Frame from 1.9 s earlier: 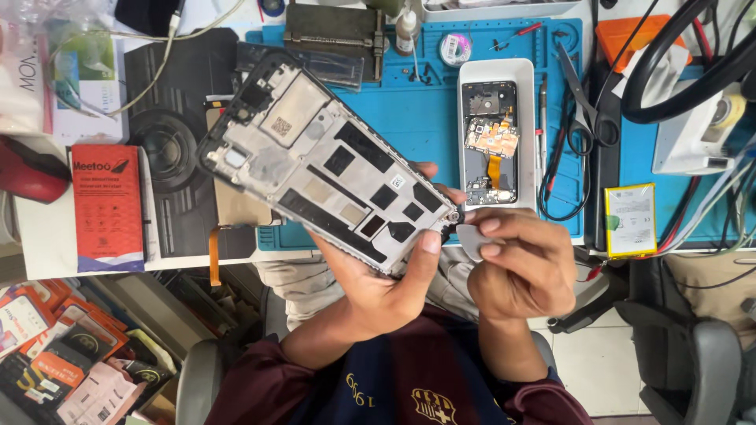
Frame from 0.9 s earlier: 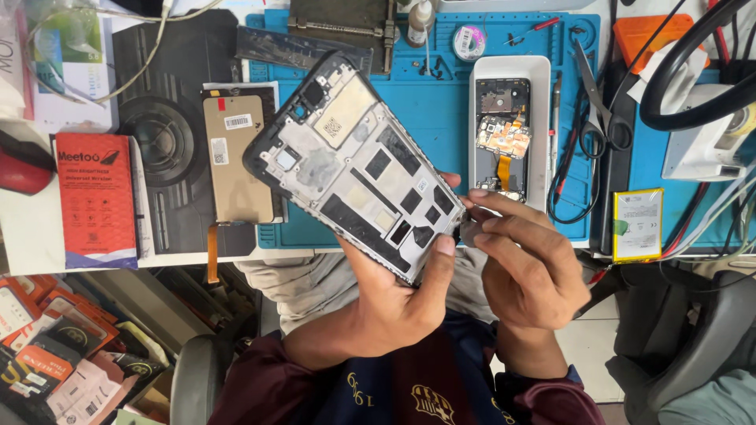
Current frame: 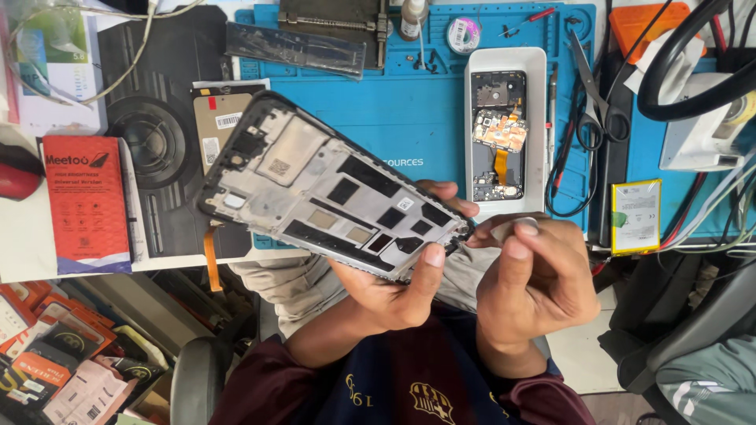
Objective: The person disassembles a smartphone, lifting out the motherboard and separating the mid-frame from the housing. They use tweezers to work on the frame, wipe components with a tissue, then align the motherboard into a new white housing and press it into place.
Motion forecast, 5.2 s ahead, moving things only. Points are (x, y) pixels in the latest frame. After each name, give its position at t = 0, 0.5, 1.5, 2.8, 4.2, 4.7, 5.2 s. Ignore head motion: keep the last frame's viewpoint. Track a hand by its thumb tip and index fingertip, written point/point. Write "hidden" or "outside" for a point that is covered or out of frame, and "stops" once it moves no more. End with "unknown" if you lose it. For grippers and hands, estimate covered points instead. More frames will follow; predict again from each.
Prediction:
phone mid-frame: (333, 191) (332, 205) (352, 230) (344, 231) (324, 198) (329, 242) (333, 268)
metal pry pick: (508, 230) (485, 218) (464, 190) hidden (472, 204) (456, 225) (452, 231)
left hand: (437, 245)/(377, 178) (440, 227)/(399, 178) (440, 205)/(436, 178) (430, 201)/(412, 173) (418, 220)/(340, 170) (425, 230)/(375, 180) (428, 235)/(380, 217)
right hand: (509, 236)/(527, 222) (476, 219)/(500, 216) (469, 194)/(481, 191) (458, 190)/(466, 178) (470, 212)/(481, 208) (460, 228)/(475, 228) (452, 236)/(470, 234)

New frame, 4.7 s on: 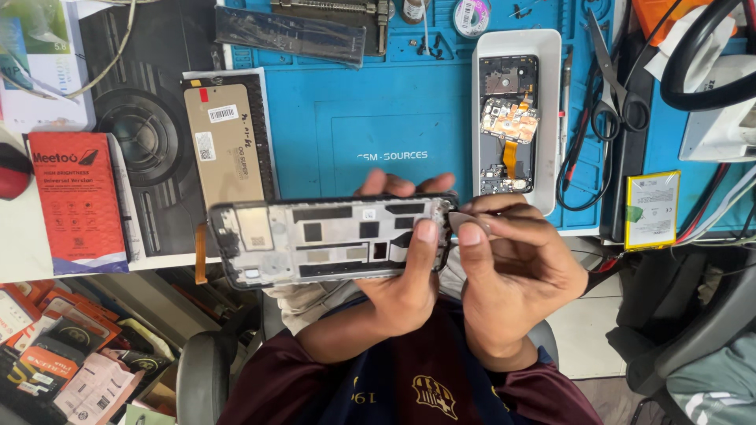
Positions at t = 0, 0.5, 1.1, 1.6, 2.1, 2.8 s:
phone mid-frame: (331, 241) (334, 268) (338, 271) (345, 282) (331, 277) (328, 276)
metal pry pick: (463, 222) (458, 228) (448, 213) (446, 213) (436, 210) (434, 211)
left hand: (430, 228)/(378, 176) (433, 232)/(383, 215) (428, 217)/(380, 209) (430, 221)/(383, 219) (416, 217)/(365, 211) (412, 219)/(361, 212)
right hand: (467, 225)/(483, 225) (458, 234)/(477, 232) (458, 214)/(468, 212) (453, 217)/(466, 211) (446, 212)/(454, 201) (445, 213)/(453, 200)

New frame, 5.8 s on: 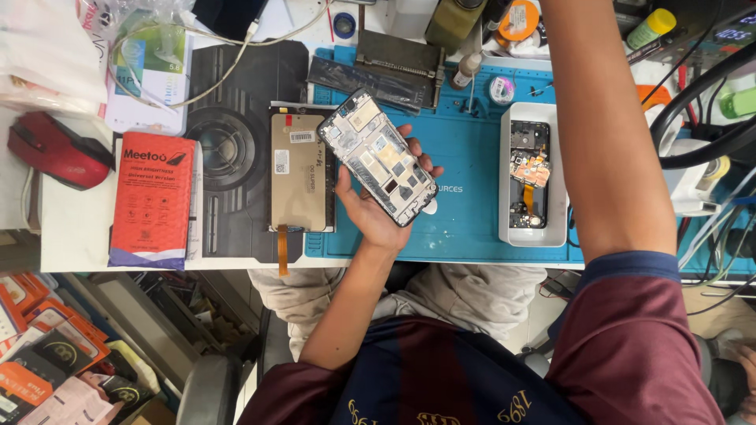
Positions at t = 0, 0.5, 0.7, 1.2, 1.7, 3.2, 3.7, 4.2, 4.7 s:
phone mid-frame: (378, 157) (365, 170) (369, 186) (377, 211) (375, 238) (373, 231) (374, 221) (371, 240) (367, 250)
metal tweezers: hidden hidden (621, 175) (502, 222) (496, 225) (497, 232) (502, 236) (496, 231) (487, 230)
left hand: (336, 168)/(407, 130) (318, 182)/(399, 145) (313, 213)/(411, 159) (323, 254)/(416, 183) (330, 289)/(419, 201) (328, 275)/(422, 202) (323, 247)/(424, 203) (318, 270)/(413, 213) (314, 284)/(404, 215)

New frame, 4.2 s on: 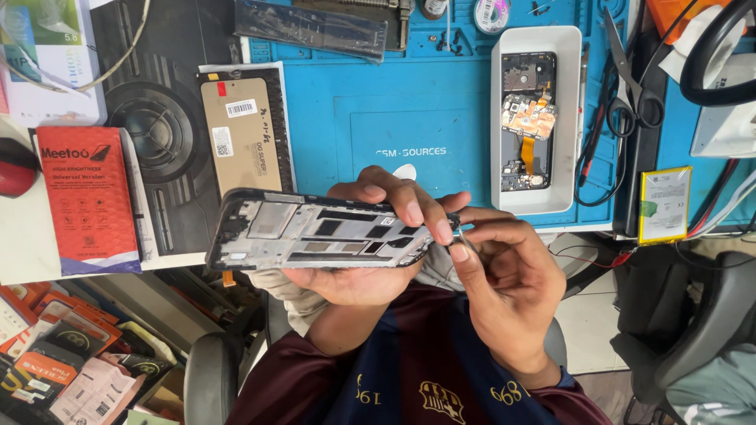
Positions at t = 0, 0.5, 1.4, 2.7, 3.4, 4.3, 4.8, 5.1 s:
phone mid-frame: (331, 233) (327, 245) (318, 223) (306, 224) (169, 244) (284, 279) (313, 296) (313, 296)
metal pry pick: (405, 174) (405, 174) (405, 174) (406, 172) (356, 146) (404, 221) (440, 276) (440, 276)
metal tweezers: (459, 234) (450, 231) (470, 190) hidden (441, 155) stops
left hand: (277, 269)/(375, 200) (274, 285)/(365, 202) (268, 278)/(347, 184) (260, 282)/(328, 181) (156, 306)/(174, 195) (268, 334)/(294, 226) (289, 349)/(324, 251) (290, 345)/(328, 250)
right hand: (459, 249)/(469, 235) (452, 245)/(465, 232) (473, 204)/(479, 189) (424, 174)/(421, 162) (379, 164)/(379, 125) (426, 228)/(445, 224) (427, 255)/(449, 266) (428, 255)/(447, 260)

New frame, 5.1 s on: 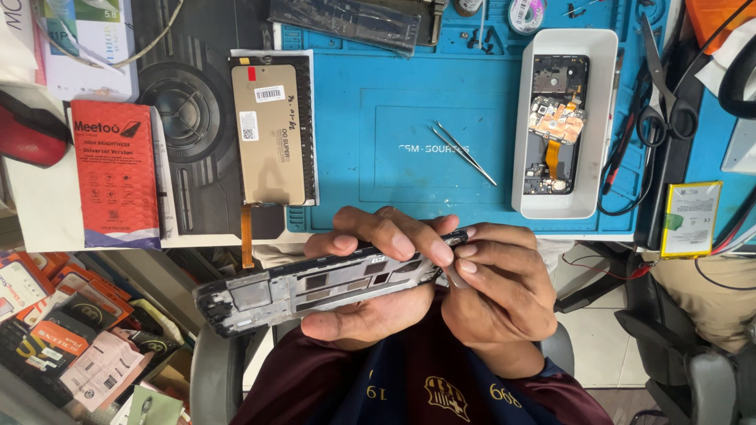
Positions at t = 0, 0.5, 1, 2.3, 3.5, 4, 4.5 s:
phone mid-frame: (327, 284) (322, 281) (316, 278) (314, 271) (312, 279) stops
metal pry pick: (455, 275) (447, 262) (437, 256) (441, 239) (425, 244) (419, 251) (423, 242)
left hand: (301, 332)/(345, 240) (302, 332)/(344, 237) (304, 328)/(332, 227) (296, 327)/(337, 225) (295, 335)/(328, 228) (299, 342)/(320, 238) (301, 341)/(325, 230)
right hand: (443, 253)/(463, 260) (433, 247)/(460, 249) (430, 243)/(445, 243) (447, 239)/(457, 232) (422, 243)/(433, 232) (417, 253)/(425, 239) (422, 245)/(436, 233)

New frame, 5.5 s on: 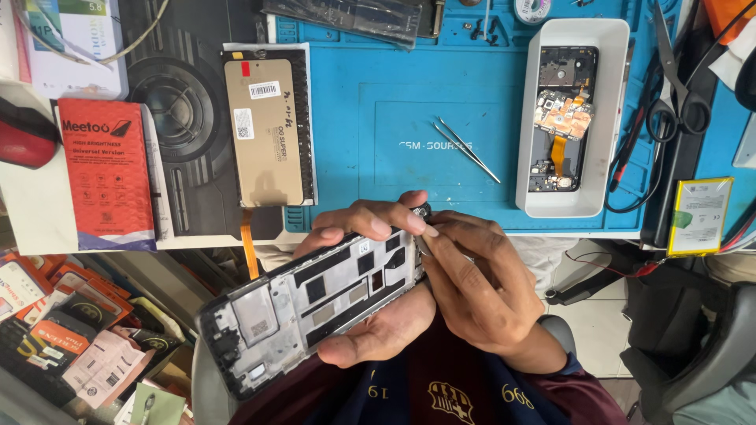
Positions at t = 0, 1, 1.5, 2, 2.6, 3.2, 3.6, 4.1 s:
phone mid-frame: (315, 300) (323, 299) (325, 302) (318, 302) (321, 219) (320, 249) (325, 256) (317, 220)
metal pry pick: (423, 244) (425, 231) (426, 234) (420, 237) (445, 222) (457, 247) (448, 230) (441, 224)
left hand: (307, 359)/(321, 232) (321, 357)/(325, 220) (326, 359)/(332, 225) (319, 354)/(328, 225) (261, 262)/(341, 178) (276, 313)/(362, 203) (298, 315)/(369, 188) (276, 285)/(362, 182)
right hand: (419, 242)/(435, 229) (426, 233)/(433, 217) (422, 236)/(438, 229) (414, 237)/(432, 228) (458, 215)/(464, 221) (465, 239)/(469, 240) (475, 230)/(461, 213) (445, 213)/(450, 214)

